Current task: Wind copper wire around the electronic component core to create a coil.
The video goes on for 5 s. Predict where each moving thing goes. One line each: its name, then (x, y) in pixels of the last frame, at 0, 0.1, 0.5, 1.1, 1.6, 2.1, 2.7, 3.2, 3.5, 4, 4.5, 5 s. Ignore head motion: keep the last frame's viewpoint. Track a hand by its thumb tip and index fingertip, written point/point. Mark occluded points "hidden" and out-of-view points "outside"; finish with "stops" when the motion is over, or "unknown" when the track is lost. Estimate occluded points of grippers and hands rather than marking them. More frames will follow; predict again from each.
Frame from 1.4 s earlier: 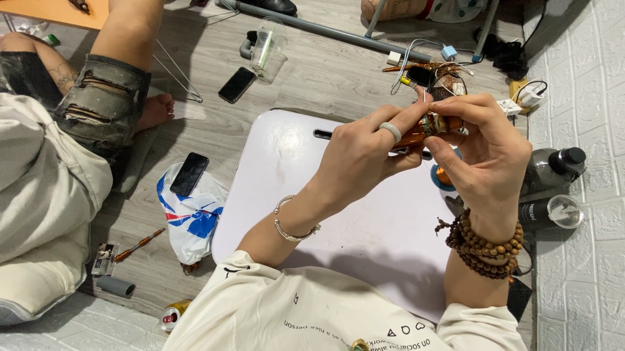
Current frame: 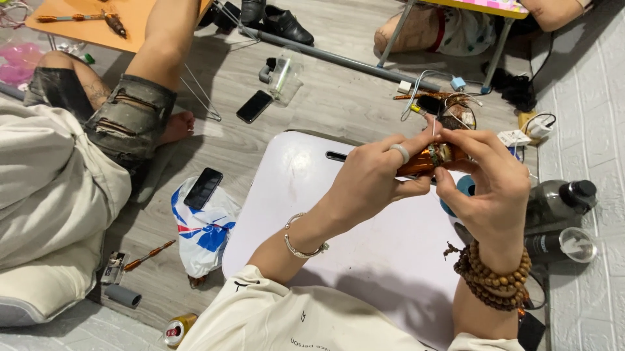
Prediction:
copper-wound cylindrical component: (432, 157) (430, 154) (430, 155) (422, 137) (431, 139) (429, 141) (428, 137) (421, 145) (424, 147) (422, 152) stops
left hand: (429, 176)/(436, 123) (429, 176)/(437, 124) (429, 174)/(437, 123) (429, 158)/(431, 124) (426, 151)/(441, 130) (433, 154)/(442, 129) (416, 140)/(434, 120) (408, 141)/(431, 127) (408, 143)/(432, 128) (407, 145)/(433, 132) (399, 143)/(430, 137) (410, 151)/(439, 139)
right hand: (435, 164)/(446, 127) (435, 164)/(447, 128) (434, 162)/(445, 123) (439, 155)/(451, 138) (445, 156)/(451, 152) (445, 155)/(451, 150) (433, 151)/(438, 155) (432, 157)/(434, 161) (428, 159)/(431, 161) (430, 159)/(433, 164) (421, 162)/(425, 168) (430, 162)/(432, 167)

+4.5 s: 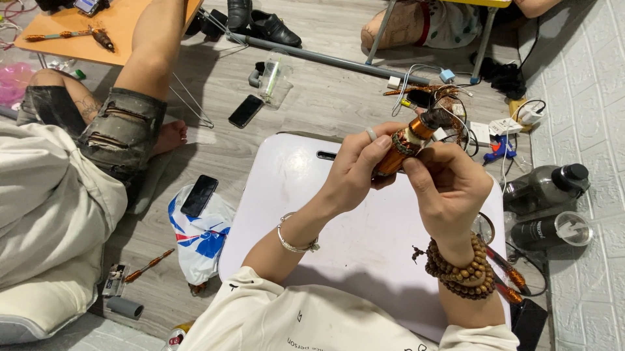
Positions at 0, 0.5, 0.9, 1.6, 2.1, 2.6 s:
copper-wound cylindrical component: (402, 147) (406, 145) (404, 144) (368, 155) (360, 198) (360, 206)
left hand: (385, 139)/(416, 130) (396, 145)/(424, 132) (395, 141)/(417, 127) (366, 146)/(376, 142) (362, 190)/(361, 187) (362, 197)/(357, 192)
right hand: (407, 156)/(412, 162) (416, 156)/(419, 160) (415, 152)/(419, 155) (377, 151)/(383, 151) (371, 196)/(371, 198) (369, 201)/(369, 203)

